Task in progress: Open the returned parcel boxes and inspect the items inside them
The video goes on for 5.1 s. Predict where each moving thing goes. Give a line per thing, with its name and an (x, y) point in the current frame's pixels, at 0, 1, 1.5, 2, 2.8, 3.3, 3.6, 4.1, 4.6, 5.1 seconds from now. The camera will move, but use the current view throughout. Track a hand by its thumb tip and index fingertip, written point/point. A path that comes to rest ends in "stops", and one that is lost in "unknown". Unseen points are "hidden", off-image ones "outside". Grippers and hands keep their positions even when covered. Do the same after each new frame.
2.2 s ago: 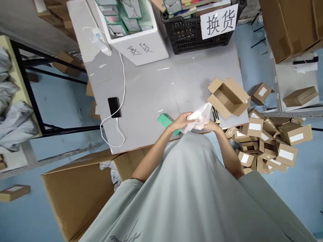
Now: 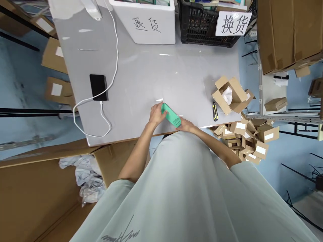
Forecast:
green product box: (171, 115) (169, 109) (175, 105) (180, 104) (175, 108) (180, 106) (182, 105) (176, 113) (177, 109) (174, 117)
left hand: (166, 112)/(165, 102) (165, 117)/(161, 110) (173, 115)/(173, 109) (184, 118)/(176, 107) (178, 121)/(179, 113) (180, 115)/(175, 106) (183, 118)/(171, 104) (177, 120)/(175, 105) (177, 120)/(169, 109) (173, 126)/(172, 115)
right hand: (176, 130)/(178, 119) (179, 110)/(186, 98) (181, 93)/(182, 87) (186, 92)/(186, 87) (183, 100)/(186, 89) (184, 99)/(189, 91) (188, 100)/(191, 99) (179, 122)/(174, 107) (181, 108)/(185, 105) (186, 110)/(185, 109)

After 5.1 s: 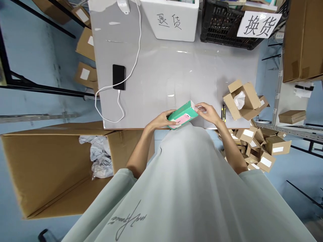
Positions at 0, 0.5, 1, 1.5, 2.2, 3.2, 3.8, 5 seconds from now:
green product box: (182, 115) (179, 117) (181, 117) (178, 117) (176, 124) (167, 109) stops
left hand: (180, 124)/(180, 113) (175, 121)/(176, 114) (176, 122)/(177, 115) (173, 123)/(174, 116) (172, 128)/(173, 121) (181, 111)/(182, 107) (194, 123)/(189, 113) (193, 124)/(190, 109)
right hand: (195, 110)/(193, 108) (194, 112)/(192, 109) (194, 105)/(191, 105) (189, 110)/(189, 113) (185, 125)/(180, 109) (207, 101)/(202, 97) (210, 98)/(205, 96) (203, 95)/(202, 94)

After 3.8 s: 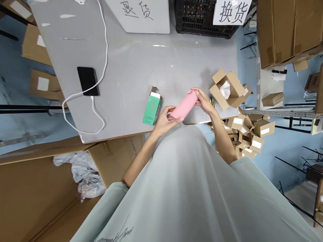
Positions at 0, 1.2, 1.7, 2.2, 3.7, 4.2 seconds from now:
pink thermos bottle: (185, 106) (184, 102) (185, 104) (185, 106) (181, 105) (207, 102)
left hand: (183, 118)/(177, 109) (183, 120)/(177, 105) (184, 119)/(185, 114) (184, 120)/(182, 112) (182, 119)/(174, 105) (159, 123)/(145, 114)
right hand: (196, 91)/(190, 90) (188, 88)/(186, 88) (191, 89)/(185, 87) (191, 89)/(186, 88) (187, 94)/(187, 91) (207, 89)/(199, 91)

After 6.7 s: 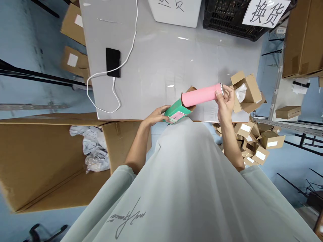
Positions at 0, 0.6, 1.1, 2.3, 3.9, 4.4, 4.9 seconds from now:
green product box: (177, 112) (182, 106) (182, 105) (184, 100) (182, 105) (184, 106) (185, 107)
pink thermos bottle: (202, 95) (195, 100) (193, 100) (192, 95) (195, 100) (198, 102) (200, 105)
left hand: (170, 120)/(175, 108) (174, 116)/(179, 104) (174, 116)/(179, 105) (180, 112)/(179, 100) (181, 116)/(178, 103) (180, 117)/(179, 104) (182, 118)/(181, 105)
right hand: (216, 92)/(221, 85) (193, 101)/(200, 92) (195, 98)/(194, 94) (200, 88)/(198, 87) (195, 101)/(197, 85) (194, 108)/(196, 92) (195, 112)/(195, 93)

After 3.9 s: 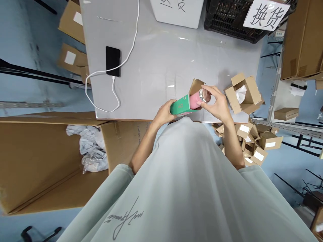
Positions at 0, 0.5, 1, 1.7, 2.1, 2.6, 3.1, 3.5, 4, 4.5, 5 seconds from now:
green product box: (183, 106) (184, 106) (186, 108) (183, 105) (182, 105) (182, 101) (190, 100) (194, 101) (198, 98) (203, 81) (229, 47)
pink thermos bottle: (196, 100) (199, 103) (201, 105) (197, 103) hidden hidden hidden hidden hidden hidden hidden
left hand: (181, 116)/(179, 103) (181, 117)/(180, 104) (183, 118)/(181, 105) (175, 115)/(178, 102) (177, 114)/(177, 102) (177, 113)/(177, 100) (180, 114)/(184, 100) (183, 109)/(189, 104) (194, 108)/(191, 102) (198, 90)/(199, 88) (226, 62)/(218, 50)
right hand: (196, 102)/(198, 86) (195, 109)/(197, 93) (196, 112)/(196, 94) (193, 101)/(195, 98) (206, 87)/(203, 87) (191, 100)/(194, 100) (191, 101)/(196, 91) (210, 87)/(206, 86) (208, 85)/(205, 87) (208, 93)/(202, 84) (232, 58)/(229, 47)

